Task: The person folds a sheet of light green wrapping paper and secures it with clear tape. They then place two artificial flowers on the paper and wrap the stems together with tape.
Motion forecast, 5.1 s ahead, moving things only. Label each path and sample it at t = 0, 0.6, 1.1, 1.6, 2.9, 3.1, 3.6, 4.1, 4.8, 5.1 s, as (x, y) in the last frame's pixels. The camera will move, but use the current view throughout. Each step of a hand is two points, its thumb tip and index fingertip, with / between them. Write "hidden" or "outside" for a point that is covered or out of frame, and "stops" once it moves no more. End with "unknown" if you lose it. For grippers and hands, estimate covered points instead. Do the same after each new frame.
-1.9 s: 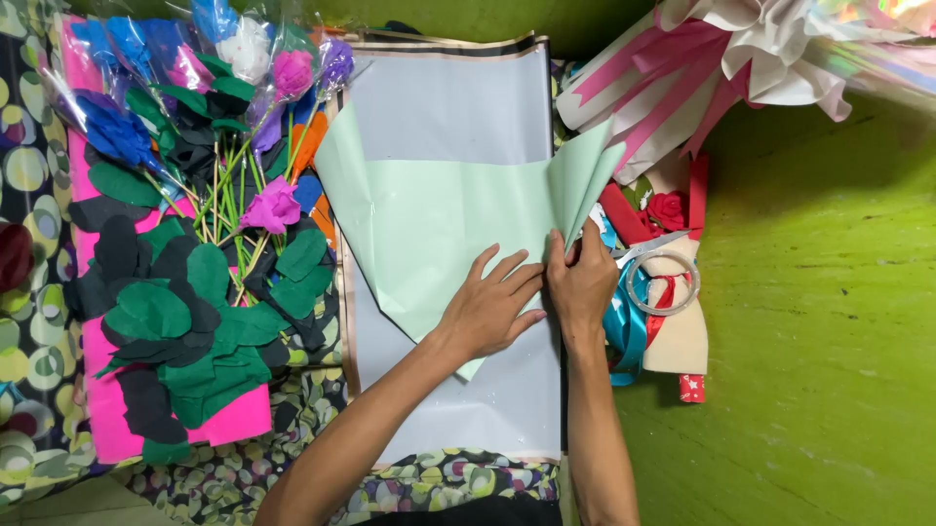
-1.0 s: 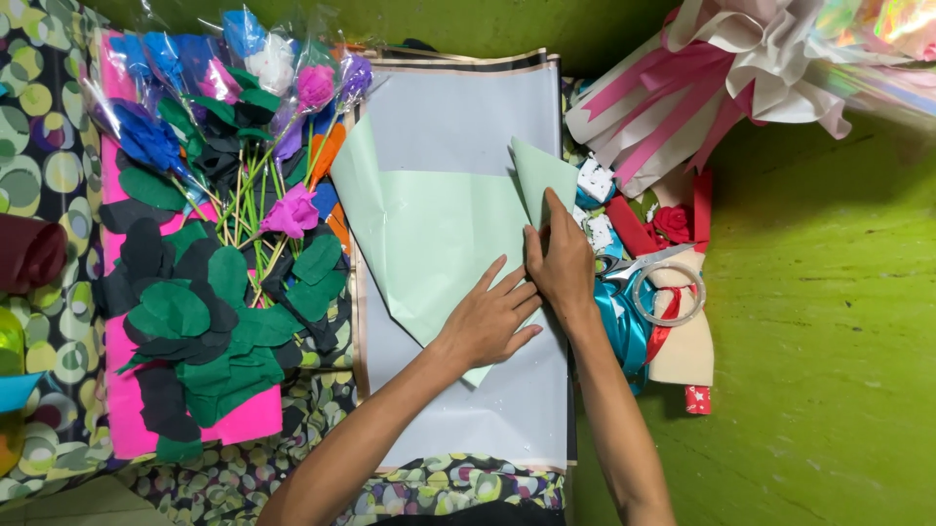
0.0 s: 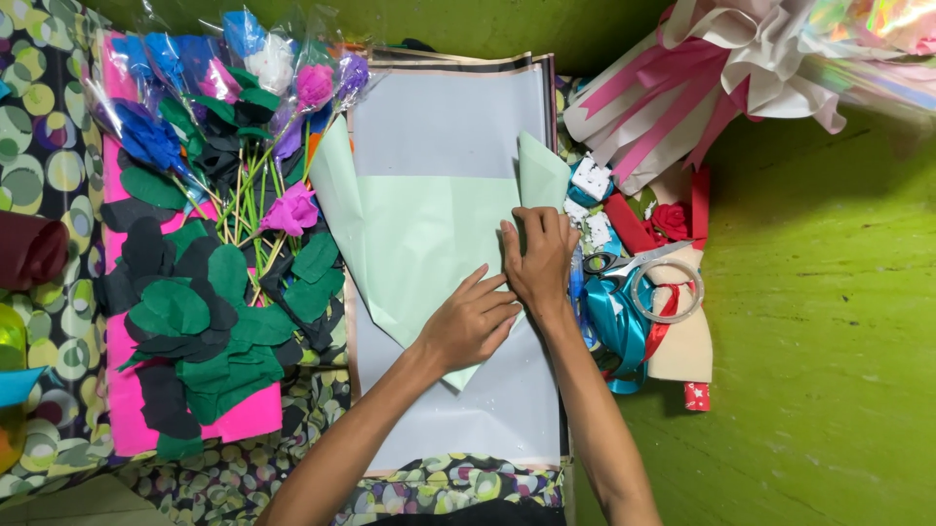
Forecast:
left hand: (517, 320)/(521, 308) (530, 227)/(541, 221) (535, 251)/(540, 221) (543, 252)/(537, 216) (543, 249)/(532, 213) (544, 249)/(532, 214) (542, 231)/(536, 198) (561, 237)/(579, 203) (566, 202)/(545, 161) (553, 175)/(526, 138)
right hand: (504, 223)/(514, 214) (551, 239)/(528, 227) (534, 268)/(541, 242) (529, 288)/(548, 248) (533, 284)/(549, 245) (534, 284)/(549, 247) (540, 271)/(544, 263) stops

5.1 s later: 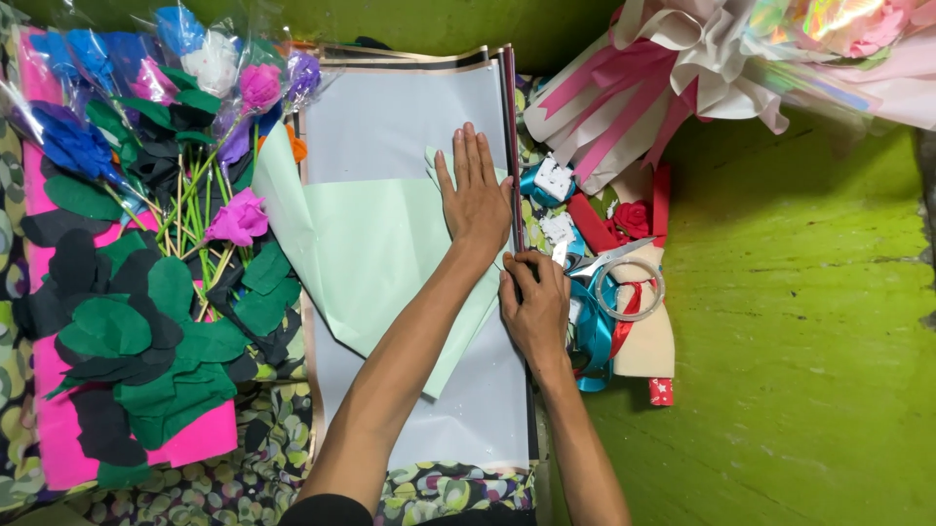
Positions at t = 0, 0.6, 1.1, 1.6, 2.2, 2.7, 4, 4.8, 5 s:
left hand: (511, 174)/(482, 137) (489, 103)/(482, 67) (498, 247)/(490, 224) (500, 260)/(486, 227) (501, 261)/(485, 225) (504, 264)/(487, 224) (499, 251)/(483, 217) (512, 265)/(482, 212) (512, 264)/(482, 211)
right hand: (506, 272)/(503, 262) (502, 272)/(504, 254) (501, 275)/(504, 266) (500, 275)/(503, 268) (493, 308)/(499, 286) (510, 291)/(507, 283) (499, 304)/(501, 287) (505, 301)/(503, 297) (510, 301)/(507, 294)

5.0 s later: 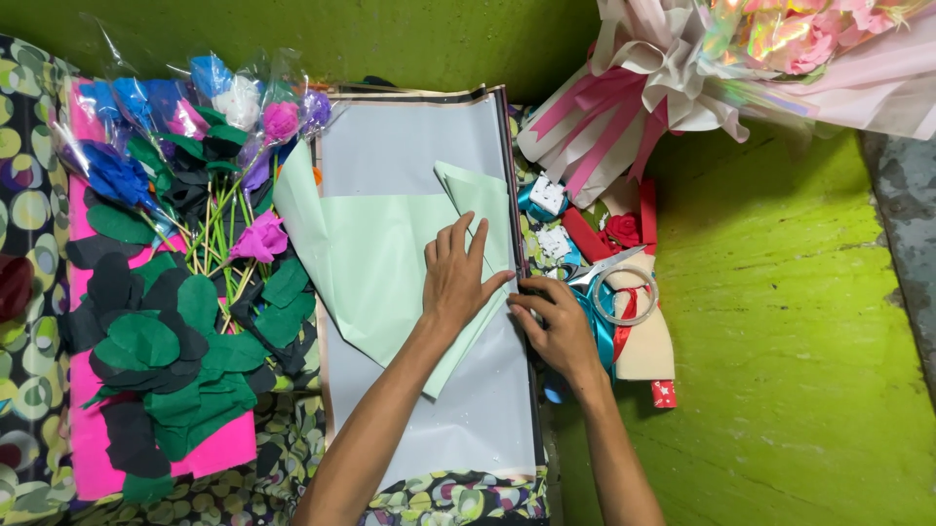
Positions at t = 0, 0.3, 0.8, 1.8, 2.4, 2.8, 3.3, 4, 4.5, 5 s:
roll of clear tape: (624, 295) (623, 295) (628, 287) (504, 262) (513, 264) stops
left hand: (512, 271)/(483, 224) (509, 274)/(488, 239) (494, 263)/(489, 250) (483, 263)/(493, 240) (502, 243)/(494, 219) (511, 246)/(506, 204) (520, 204)/(476, 158) (517, 176)/(482, 125) (447, 139)/(447, 125) (494, 217)/(500, 203)
right hand: (512, 306)/(509, 299) (601, 300)/(606, 294) (611, 308)/(612, 302) (499, 292)/(503, 282) (496, 296)/(504, 293) stops

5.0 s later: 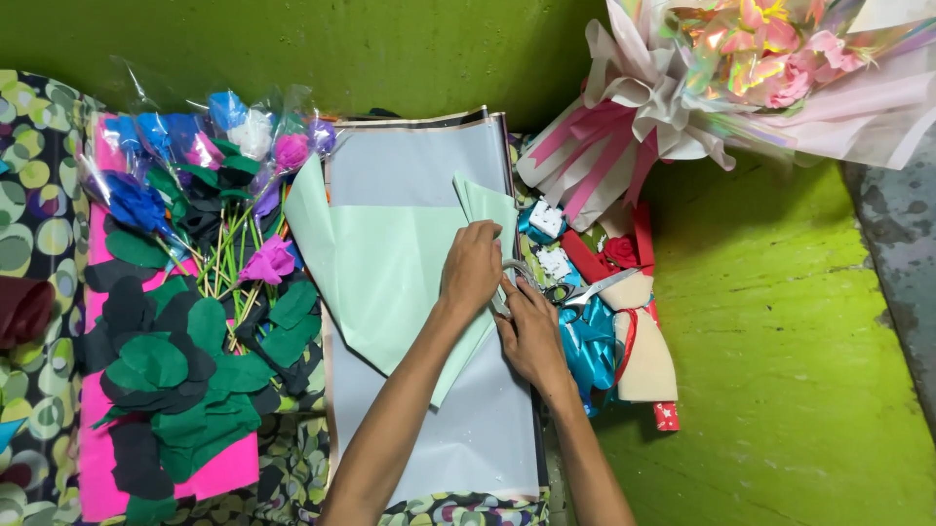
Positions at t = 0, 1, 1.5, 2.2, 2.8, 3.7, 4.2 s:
roll of clear tape: (513, 288) (512, 277) (515, 269) (512, 256) (509, 252) (506, 268) (507, 275)
left hand: (494, 242)/(500, 229) (496, 255)/(508, 257) (497, 264)/(508, 268) (513, 293)/(516, 280) (485, 288)/(507, 274) (495, 275)/(483, 262) (494, 273)/(499, 252)
right hand: (496, 319)/(503, 318) (532, 297)/(517, 289) (507, 309)/(495, 304) (522, 281)/(519, 277) (511, 281)/(501, 273) (504, 294)/(491, 292) (506, 296)/(490, 289)

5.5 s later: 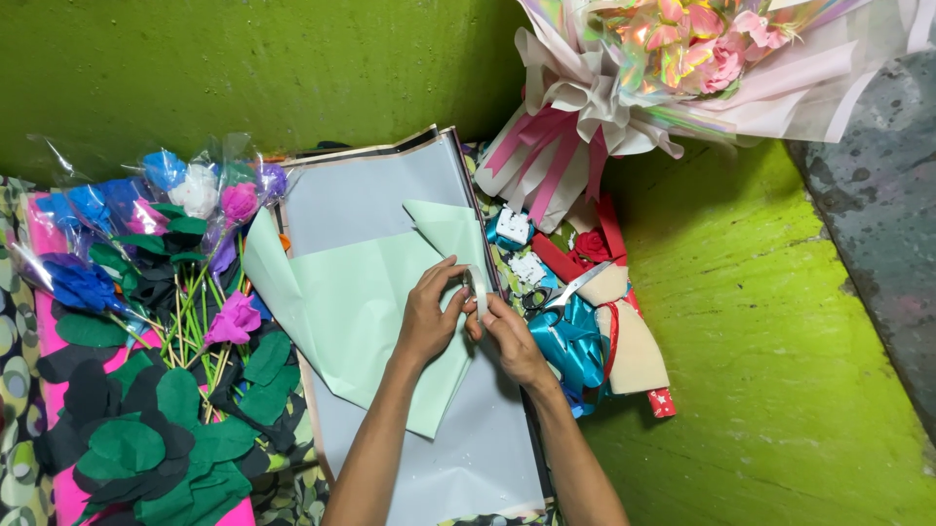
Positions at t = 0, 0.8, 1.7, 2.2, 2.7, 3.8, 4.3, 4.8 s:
roll of clear tape: (478, 294) (494, 286) (502, 287) (500, 277) (500, 263) (489, 261) (485, 273) (479, 267)
left hand: (465, 289)/(469, 269) (470, 285)/(461, 260) (469, 284)/(471, 281) (457, 278)/(460, 287) (448, 271)/(449, 275) (417, 276)/(415, 280) stops
right hand: (484, 316)/(461, 313) (491, 296)/(475, 288) (474, 283)/(467, 268) (479, 275)/(464, 264) (457, 291)/(474, 260) (466, 280)/(465, 270) (475, 275)/(468, 292) (444, 281)/(449, 278)

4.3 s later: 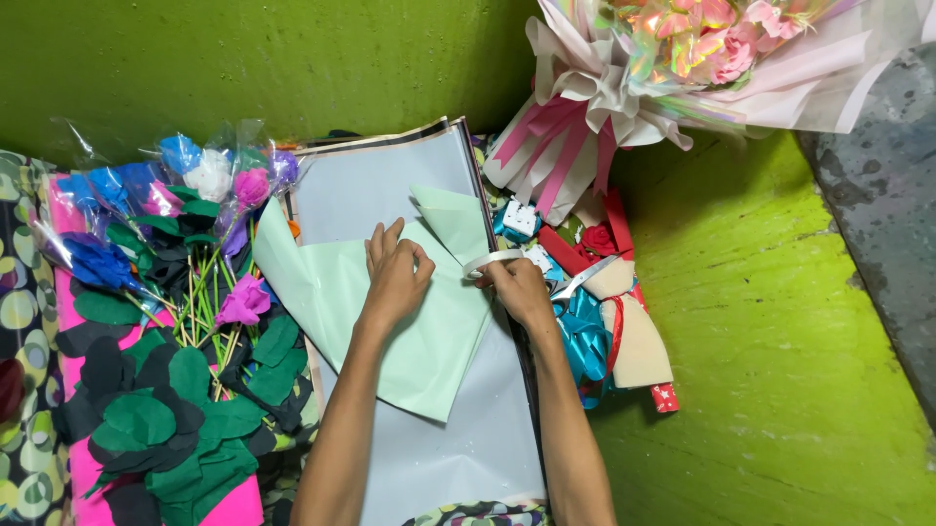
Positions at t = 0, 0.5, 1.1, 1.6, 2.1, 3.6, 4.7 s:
roll of clear tape: (493, 264) (487, 258) (482, 246) (504, 247) (510, 263) (498, 261) (501, 257)
left hand: (426, 264)/(424, 269) (425, 270)/(423, 275) (425, 270)/(422, 274) (434, 274)/(433, 278) (433, 274)/(431, 280) (434, 268)/(440, 246) (455, 259)/(438, 245)
right hand: (483, 265)/(476, 283) (452, 271)/(458, 268) (445, 261)/(468, 254) (465, 257)/(484, 266) (464, 259)/(485, 268) (459, 257)/(479, 258) (467, 266)/(478, 257)

